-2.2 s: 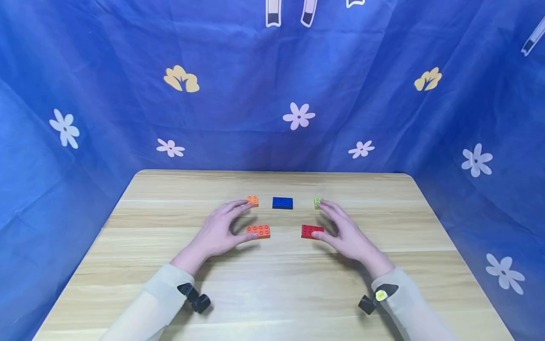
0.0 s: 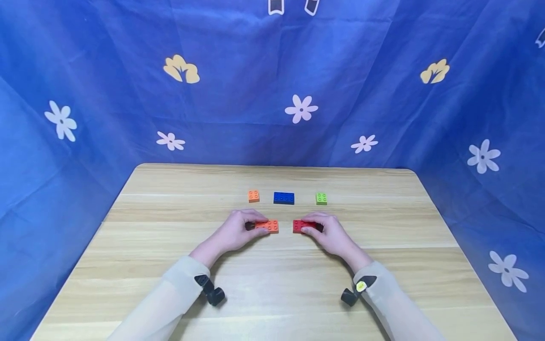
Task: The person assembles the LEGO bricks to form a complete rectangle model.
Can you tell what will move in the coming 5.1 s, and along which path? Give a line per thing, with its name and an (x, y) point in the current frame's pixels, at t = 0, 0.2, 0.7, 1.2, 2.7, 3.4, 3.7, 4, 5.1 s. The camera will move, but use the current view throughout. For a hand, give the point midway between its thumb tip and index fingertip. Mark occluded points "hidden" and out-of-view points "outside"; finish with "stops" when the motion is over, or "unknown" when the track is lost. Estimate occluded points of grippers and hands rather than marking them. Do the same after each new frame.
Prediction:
long blue brick: (284, 198) (284, 198) (284, 198) (284, 198) (283, 197) (286, 201) (285, 206) (285, 213) (285, 223)
right hand: (287, 226) (284, 226) (280, 226) (277, 226) (270, 197) (273, 201) (272, 207) (272, 213) (272, 223)

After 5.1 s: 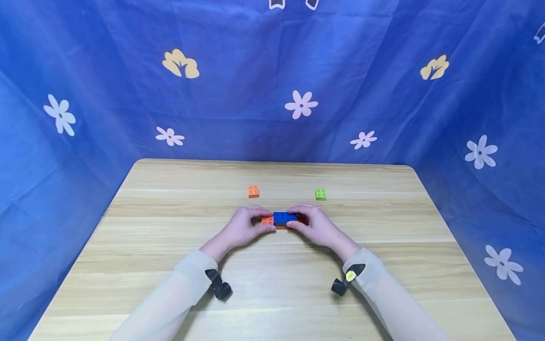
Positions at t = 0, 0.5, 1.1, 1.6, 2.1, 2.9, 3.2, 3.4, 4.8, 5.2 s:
small lime green brick: (320, 194) (320, 194) (320, 194) (320, 194) (320, 194) (321, 193) (321, 193) (321, 193) (314, 206) (307, 213)
right hand: (272, 219) (271, 219) (271, 220) (271, 221) (281, 218) (304, 193) (305, 194) (305, 194) (295, 207) (289, 215)

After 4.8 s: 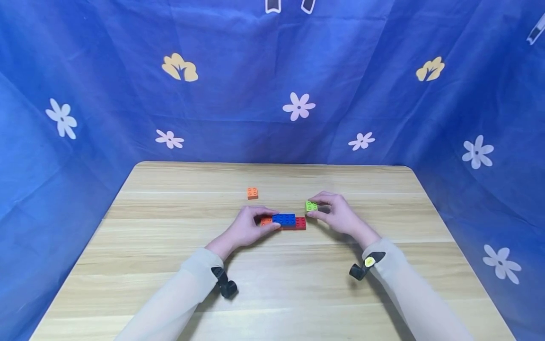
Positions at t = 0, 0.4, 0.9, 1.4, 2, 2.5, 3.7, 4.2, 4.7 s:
small lime green brick: (312, 207) (305, 214) (302, 218) stops
left hand: (265, 221) (265, 221) (265, 221) (265, 220) (266, 221) (264, 220) (241, 191) stops
right hand: (294, 209) (288, 216) (284, 220) stops

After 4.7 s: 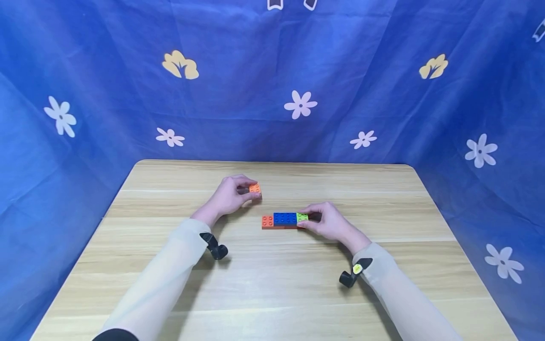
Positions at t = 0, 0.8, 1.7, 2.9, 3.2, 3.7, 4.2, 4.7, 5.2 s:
small orange brick: (255, 189) (257, 197) (264, 212) (267, 218) (268, 218) (268, 219) (268, 218) (267, 217) (268, 213)
left hand: (244, 189) (247, 198) (254, 213) (257, 219) (258, 221) (257, 221) (257, 220) (255, 218) (255, 213)

